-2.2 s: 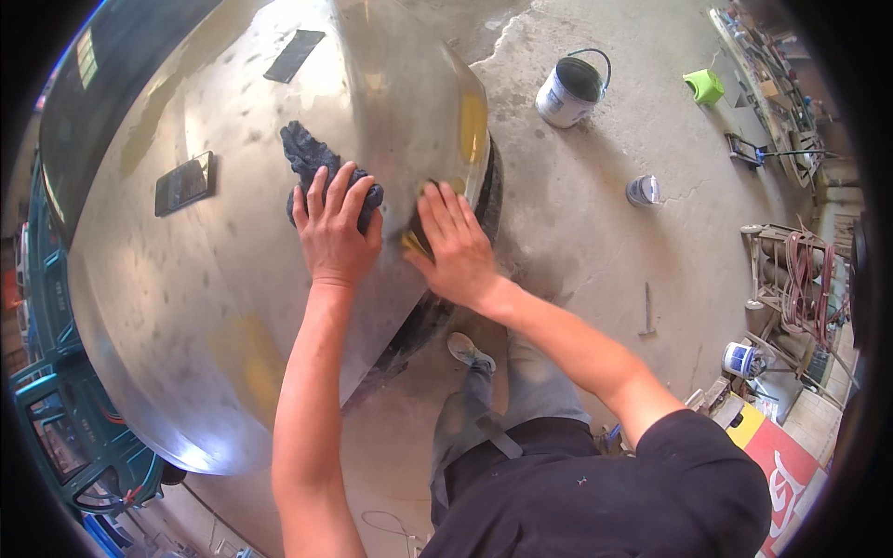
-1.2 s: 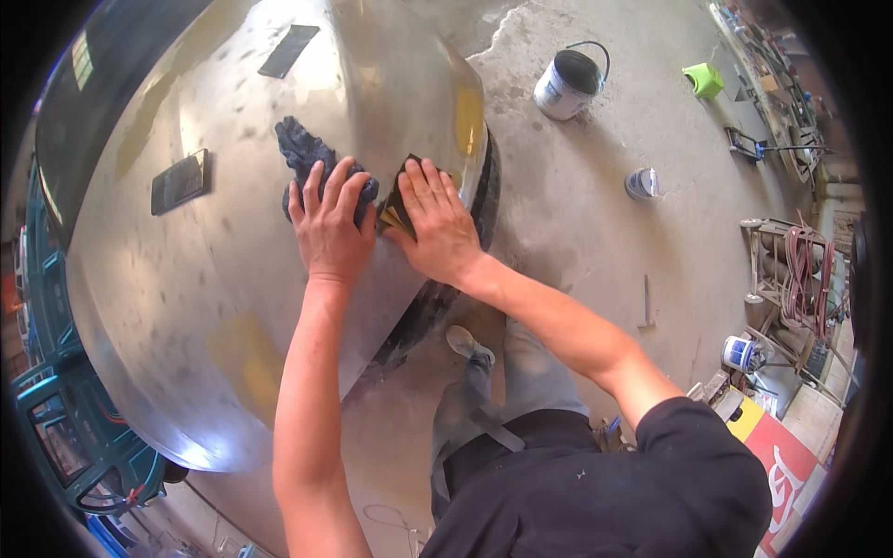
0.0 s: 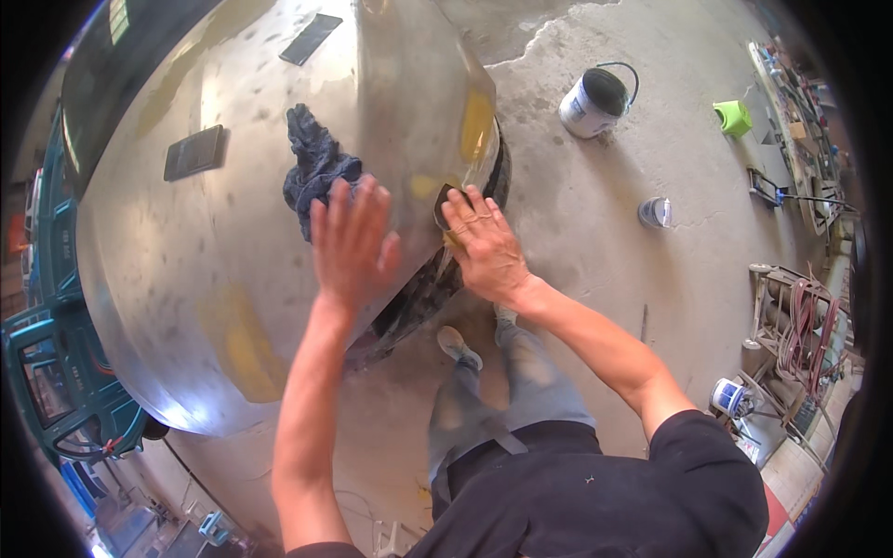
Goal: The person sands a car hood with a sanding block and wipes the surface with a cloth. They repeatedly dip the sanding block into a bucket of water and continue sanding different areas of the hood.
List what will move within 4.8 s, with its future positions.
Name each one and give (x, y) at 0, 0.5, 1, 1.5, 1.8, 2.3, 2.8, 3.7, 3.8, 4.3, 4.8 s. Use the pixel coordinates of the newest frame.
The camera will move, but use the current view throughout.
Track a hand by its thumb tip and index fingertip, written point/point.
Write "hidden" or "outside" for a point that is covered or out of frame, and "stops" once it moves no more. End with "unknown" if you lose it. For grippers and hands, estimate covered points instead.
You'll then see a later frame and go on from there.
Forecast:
dark blue cloth: (315, 173) (315, 173) (315, 173) (315, 173) (315, 173) (315, 173) (341, 154) stops
black and yellow sanding block: (452, 213) (547, 212) (530, 204) (534, 208) (508, 184) (431, 194) (434, 215) (410, 194) (421, 212) (418, 215) (413, 214)
left hand: (390, 237)/(382, 191) (448, 212)/(419, 171) (448, 261)/(425, 221) (456, 206)/(431, 167) (441, 230)/(413, 195) (410, 232)/(374, 199) (371, 180)/(369, 159) (372, 177)/(363, 157) (373, 178)/(363, 159) (372, 176)/(363, 156) (371, 179)/(366, 164)
right hand: (449, 242)/(447, 200) (545, 216)/(532, 206) (537, 206)/(519, 203) (541, 208)/(521, 207) (515, 186)/(495, 186) (447, 214)/(418, 175) (443, 235)/(412, 195) (434, 229)/(409, 189) (435, 235)/(412, 194) (430, 239)/(408, 195) (423, 237)/(405, 194)

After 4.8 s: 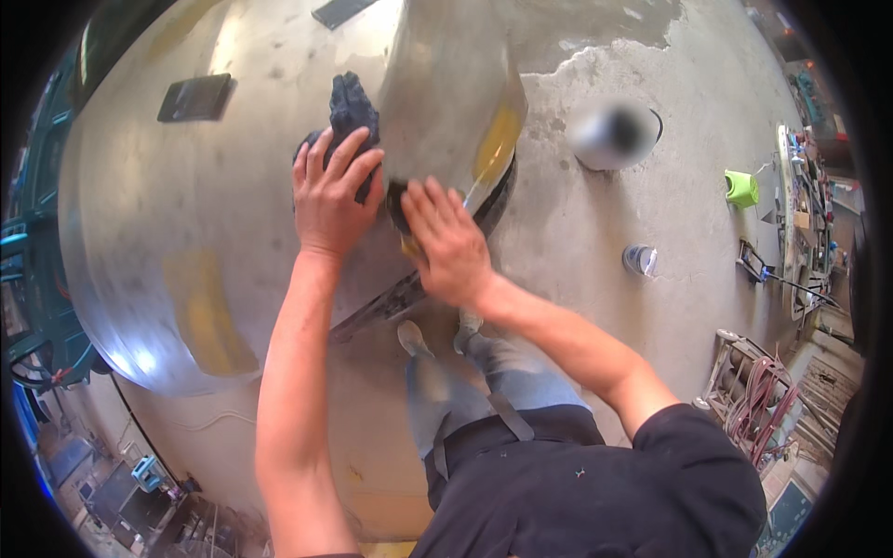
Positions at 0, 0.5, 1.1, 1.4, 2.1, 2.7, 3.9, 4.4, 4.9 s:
dark blue cloth: (347, 134) (346, 132) (348, 131) (348, 130) (339, 156) (339, 156) (365, 120) stops
black and yellow sanding block: (409, 216) (407, 213) (410, 225) (409, 229) (534, 245) (432, 194) (413, 190) (410, 199) (452, 167)
left hand: (375, 169)/(374, 153) (374, 166)/(374, 146) (372, 163)/(373, 142) (374, 165)/(374, 143) (432, 231)/(417, 184) (412, 262)/(410, 217) (381, 160)/(384, 145) stops
right hand: (412, 242)/(406, 194) (406, 246)/(405, 195) (416, 245)/(411, 200) (415, 256)/(408, 213) (523, 257)/(517, 239) (424, 221)/(436, 173) (388, 220)/(421, 167) (387, 227)/(419, 174) (448, 176)/(459, 160)

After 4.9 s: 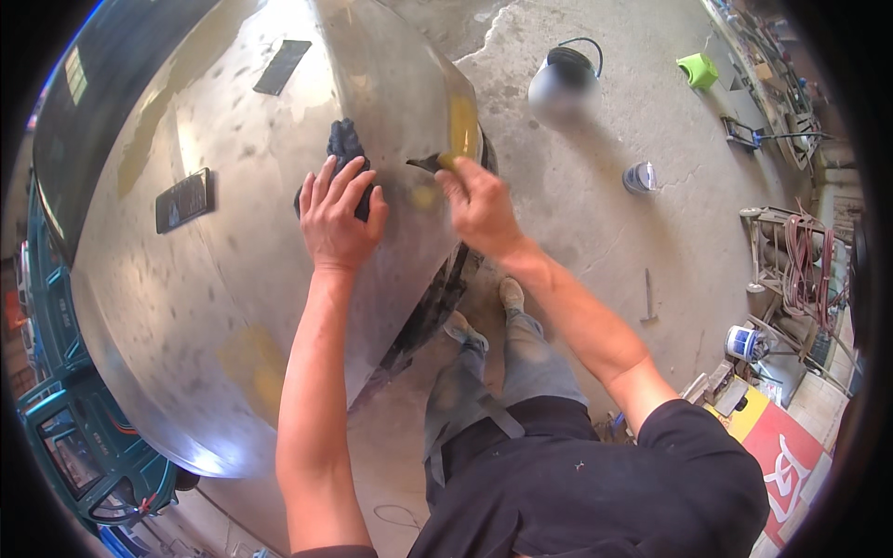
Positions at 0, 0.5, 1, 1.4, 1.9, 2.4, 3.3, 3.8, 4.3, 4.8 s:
dark blue cloth: (340, 163) (348, 161) (346, 165) (347, 164) (346, 164) (345, 164) (345, 160) (335, 170) (342, 182) (342, 182)
black and yellow sanding block: (434, 165) (424, 158) (417, 188) (422, 151) (417, 174) (417, 194) (415, 172) (544, 152) (536, 209) (461, 175)
left hand: (373, 189)/(369, 172) (379, 185)/(377, 170) (380, 184)/(377, 170) (384, 178)/(381, 169) (385, 171)/(379, 168) (384, 166)/(381, 162) (383, 165)/(379, 163) (399, 187)/(391, 156) (440, 204)/(408, 162) (439, 264)/(418, 221)
right hand: (434, 173)/(437, 156) (409, 125)/(431, 133) (410, 149)/(422, 146) (413, 139)/(423, 135) (413, 147)/(421, 144) (410, 159)/(419, 158) (410, 146)/(417, 144) (579, 131)/(555, 139) (563, 196)/(549, 198) (459, 193)/(455, 162)

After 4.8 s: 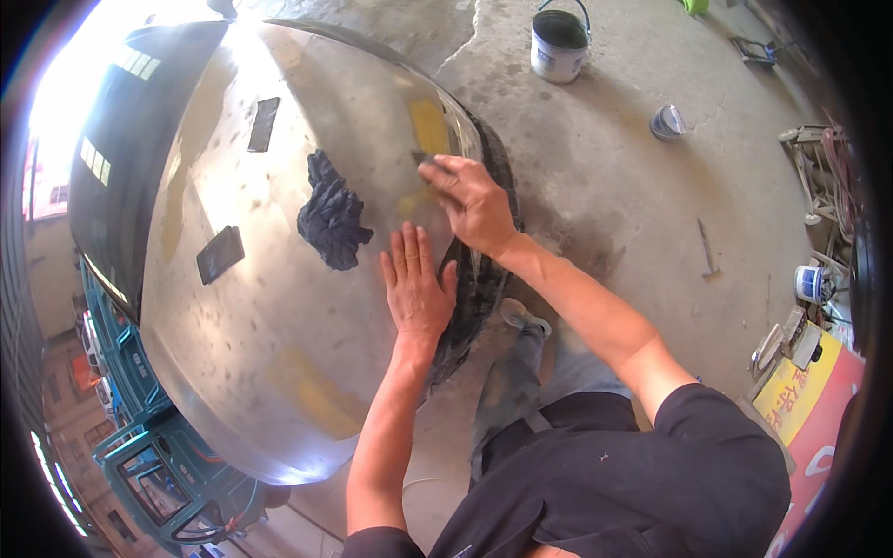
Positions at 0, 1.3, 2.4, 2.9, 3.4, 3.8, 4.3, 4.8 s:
dark blue cloth: (332, 213) (336, 187) stops
black and yellow sanding block: (438, 176) (417, 226) (423, 234) (420, 234) (406, 211) (399, 189) (438, 179) (427, 179)
left hand: (448, 263)/(417, 228) (368, 210)/(365, 194) (367, 208)/(363, 192) (366, 213)/(364, 201) (369, 212)/(365, 199) (366, 208)/(362, 192) stops
right hand: (443, 193)/(427, 167) (400, 246)/(403, 193) (405, 252)/(409, 203) (403, 252)/(406, 201) (398, 247)/(403, 197) (396, 209)/(397, 177) (441, 178)/(446, 186) (401, 154)/(444, 153)

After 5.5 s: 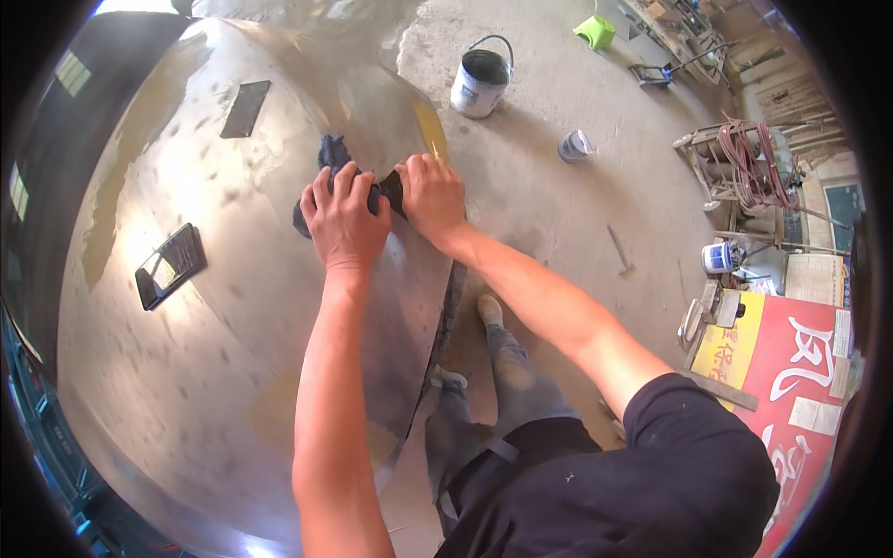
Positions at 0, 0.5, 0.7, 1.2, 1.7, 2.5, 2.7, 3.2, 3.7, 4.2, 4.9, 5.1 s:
dark blue cloth: (332, 177) (340, 174) (342, 170) (338, 175) (340, 176) (343, 170) (337, 176) (336, 175) (334, 176) (329, 176) (357, 160) (393, 179)
black and yellow sanding block: (399, 191) (395, 169) (393, 152) (396, 188) (391, 163) (393, 154) (395, 189) (430, 120) (433, 252) (458, 212) (500, 274) (510, 265)
left hand: (374, 193)/(368, 174) (380, 194)/(376, 178) (380, 193)/(377, 179) (375, 195)/(373, 183) (378, 192)/(375, 182) (381, 192)/(378, 179) (375, 198)/(371, 186) (365, 199)/(364, 183) (359, 204)/(359, 184) (354, 205)/(352, 172) (382, 181)/(382, 155) (412, 207)/(417, 179)
right hand: (397, 157)/(410, 160) (399, 148)/(410, 152) (400, 137)/(408, 140) (395, 159)/(404, 161) (394, 144)/(404, 146) (400, 141)/(409, 143) (396, 163)/(407, 164) (434, 87)/(431, 94) (405, 239)/(397, 193) (453, 194)/(455, 204) (491, 240)/(484, 263) (498, 233)/(494, 250)

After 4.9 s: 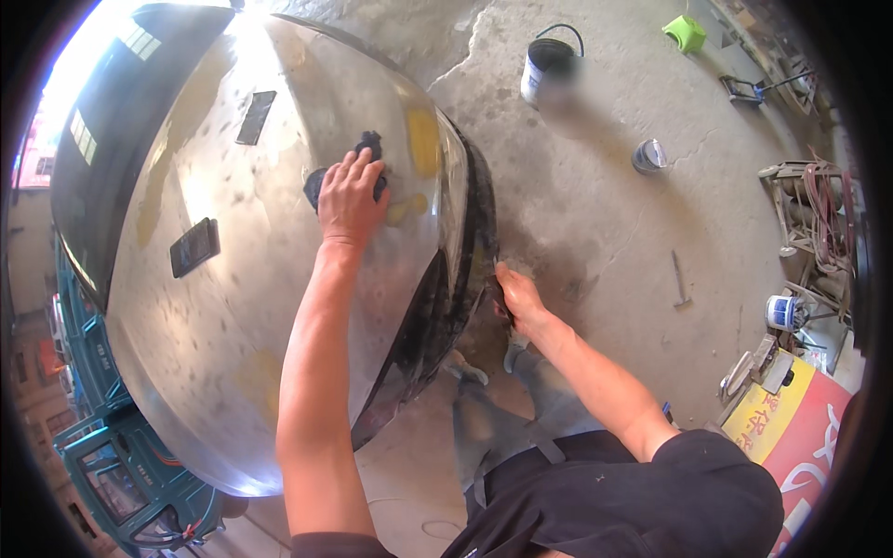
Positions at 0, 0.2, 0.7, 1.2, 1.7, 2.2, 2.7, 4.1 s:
dark blue cloth: (350, 170) (382, 191) (323, 202) (322, 200) (313, 205) (319, 196) (315, 200) (316, 229)
black and yellow sanding block: (501, 294) (514, 286) (450, 186) (398, 206) (376, 222) (378, 173) (372, 213) (612, 285)
left hand: (380, 190)/(379, 164) (405, 217)/(410, 191) (339, 217)/(333, 190) (339, 218)/(331, 192) (333, 219)/(319, 194) (337, 214)/(325, 191) (332, 214)/(320, 192) (426, 220)/(384, 184)
right hand: (496, 258)/(487, 279) (506, 251)/(502, 268) (447, 171)/(450, 155) (407, 237)/(395, 192) (376, 238)/(377, 187) (384, 225)/(378, 172) (372, 236)/(369, 185) (610, 274)/(603, 296)

